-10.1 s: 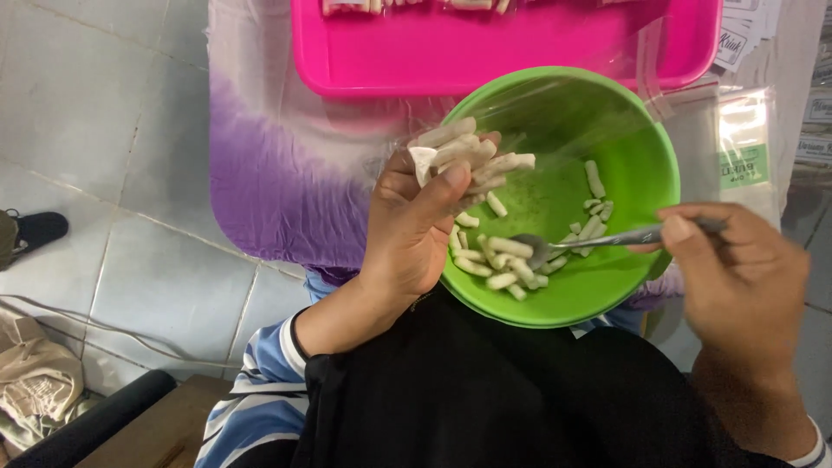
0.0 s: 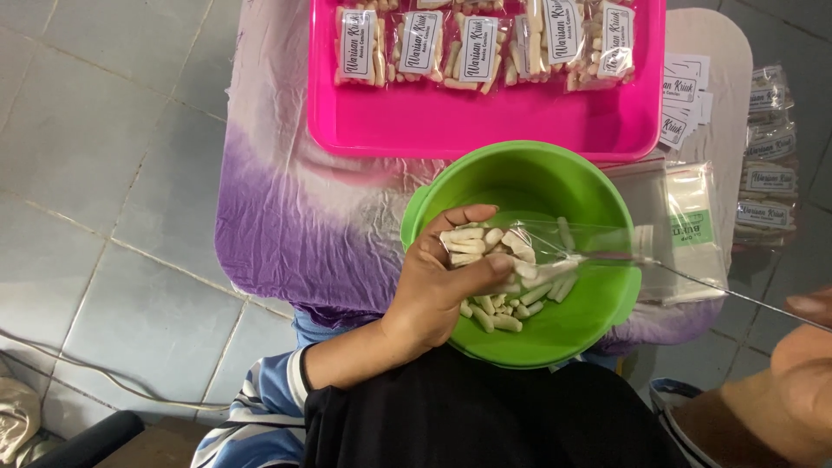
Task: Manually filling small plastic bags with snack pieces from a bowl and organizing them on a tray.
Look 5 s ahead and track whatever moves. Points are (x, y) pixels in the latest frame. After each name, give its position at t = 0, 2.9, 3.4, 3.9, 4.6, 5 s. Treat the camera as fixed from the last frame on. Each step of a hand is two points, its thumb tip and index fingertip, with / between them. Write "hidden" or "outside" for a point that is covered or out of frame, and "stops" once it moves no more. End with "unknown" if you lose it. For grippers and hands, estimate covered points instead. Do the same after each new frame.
clear plastic bag of snack sticks: (520, 254) (519, 248) (519, 246) (520, 216) (552, 260) (532, 260)
metal spoon: hidden (661, 280) (638, 268) (617, 257) hidden hidden
left hand: (501, 266)/(493, 212) (511, 271)/(492, 197) (500, 265)/(494, 200) (468, 233)/(476, 208) (516, 282)/(524, 217) (522, 259)/(528, 246)

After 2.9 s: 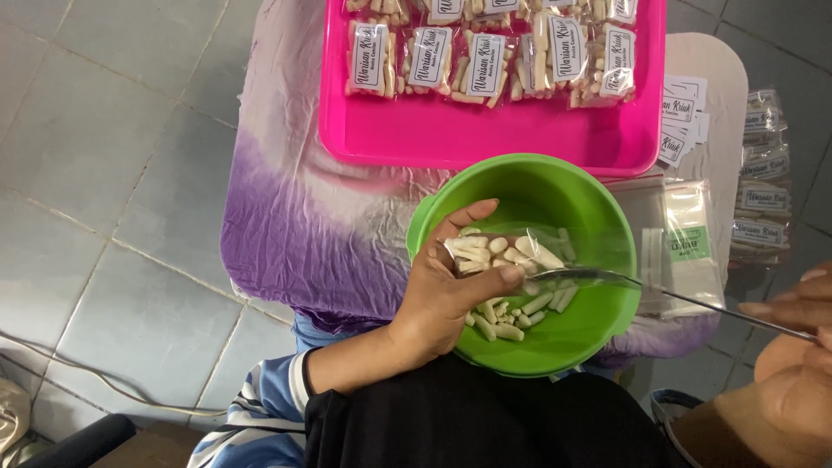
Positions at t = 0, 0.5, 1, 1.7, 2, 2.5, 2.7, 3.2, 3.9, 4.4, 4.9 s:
clear plastic bag of snack sticks: (520, 256) (520, 254) (522, 225) (552, 268) (533, 268) (523, 276) (519, 283) (534, 269) (506, 248) (512, 253) (520, 262)
metal spoon: (657, 290) (634, 278) (614, 267) hidden hidden hidden hidden (591, 256) stops
white Warisan Kriuk paper label: (677, 107) (677, 107) (677, 107) (677, 107) (677, 107) (677, 107) (677, 107) (677, 107) (656, 123) (687, 127) (730, 124)
left hand: (512, 278)/(495, 207) (502, 272)/(497, 209) (472, 240)/(479, 216) (518, 288)/(525, 226) (523, 266)/(529, 254) (513, 266)/(512, 259) (518, 267)/(522, 236) (530, 278)/(535, 229) (493, 238)/(501, 224) (508, 263)/(515, 229) (515, 297)/(525, 241)

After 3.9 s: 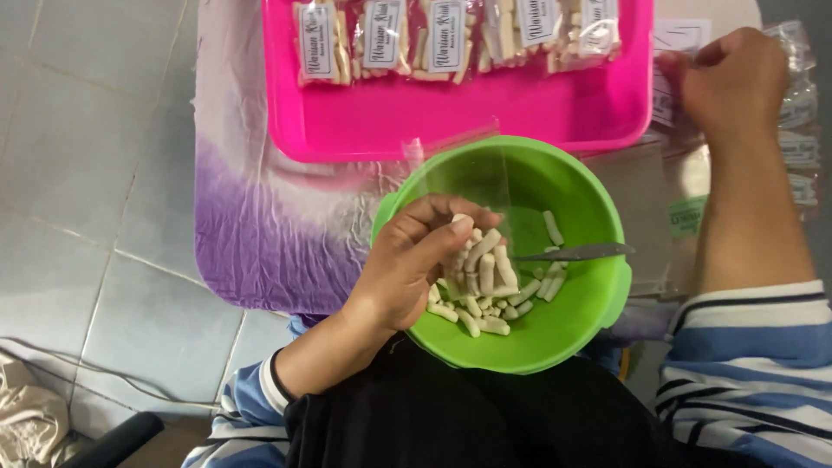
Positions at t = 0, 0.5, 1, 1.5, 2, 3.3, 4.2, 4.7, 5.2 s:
clear plastic bag of snack sticks: (476, 237) (483, 241) (492, 250) (506, 275) (521, 286) (533, 300) (555, 282) (550, 278) (548, 281)
white Warisan Kriuk paper label: (666, 68) (702, 70) (754, 62) (613, 150) (552, 257) (533, 305) (559, 271) (537, 282) (513, 296)
left hand: (460, 226)/(469, 210) (477, 253)/(487, 213) (488, 289)/(498, 227) (494, 319)/(516, 266) (499, 339)/(522, 270) (489, 334)/(520, 240) (472, 336)/(500, 224) (482, 311)/(492, 213) (489, 310)/(509, 242)
right hand: (661, 62)/(703, 68) (723, 64)/(731, 52) (793, 56)/(804, 40) (665, 119)/(669, 103) (597, 215)/(595, 204) (693, 230)/(595, 248) (620, 238)/(615, 244) (684, 281)/(603, 254) (718, 264)/(611, 279)

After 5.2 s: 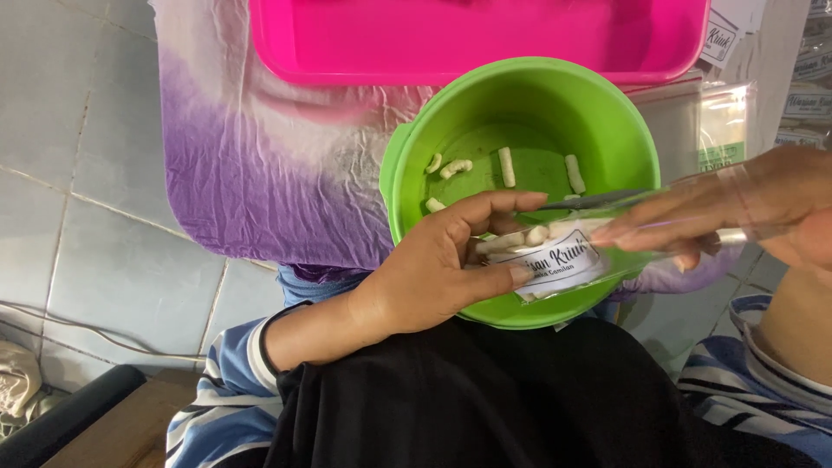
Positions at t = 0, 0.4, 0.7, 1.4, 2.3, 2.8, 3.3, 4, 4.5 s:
clear plastic bag of snack sticks: (585, 247) (581, 240) (587, 192) (535, 222) (540, 196) (508, 180) (448, 132) (426, 124) (424, 124)
metal spoon: (572, 203) (572, 203) (572, 203) (572, 203) (572, 203) (572, 203) (576, 198) (554, 193) (548, 214)
white Warisan Kriuk paper label: (551, 264) (553, 257) (555, 224) (530, 257) (521, 206) (495, 183) (431, 139) (408, 113) (404, 113)
left hand: (518, 279)/(542, 202) (519, 266)/(544, 212) (523, 248)/(534, 193) (531, 216)/(529, 217) (533, 253)/(542, 162) (492, 230)/(501, 137) (451, 194)/(444, 119) (419, 159)/(402, 80) (410, 155)/(408, 78)
right hand: (800, 228)/(650, 245) (692, 250)/(624, 237) (727, 144)/(644, 124) (553, 221)/(563, 201) (543, 215)/(565, 173) (626, 192)/(663, 155) (623, 186)/(629, 184) (563, 192)/(567, 178) (576, 210)/(578, 194)

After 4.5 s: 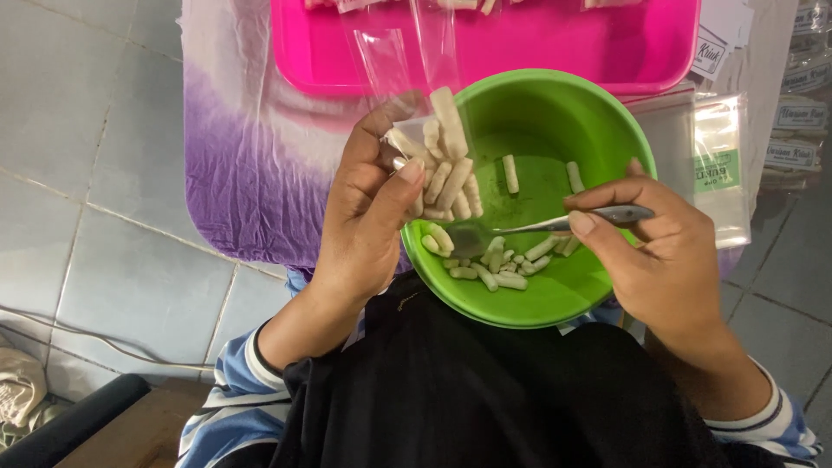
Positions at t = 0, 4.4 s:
clear plastic bag of snack sticks: (432, 143) (509, 179)
white Warisan Kriuk paper label: (413, 133) (494, 176)
left hand: (418, 170)/(418, 102) (495, 233)/(505, 166)

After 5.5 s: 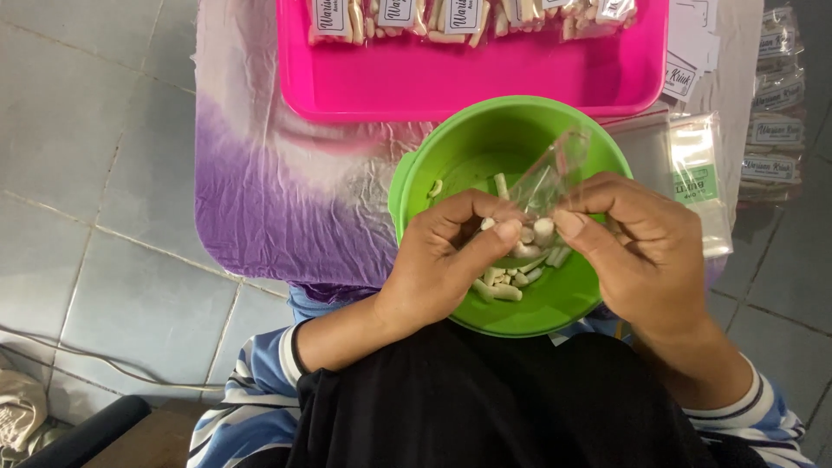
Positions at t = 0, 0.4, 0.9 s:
clear plastic bag of snack sticks: (533, 214) (524, 234) (531, 256)
left hand: (511, 235)/(520, 223) (503, 228)/(522, 218) (498, 251)/(508, 242)
right hand: (560, 225)/(558, 225) (563, 221)/(555, 219) (563, 253)/(558, 250)

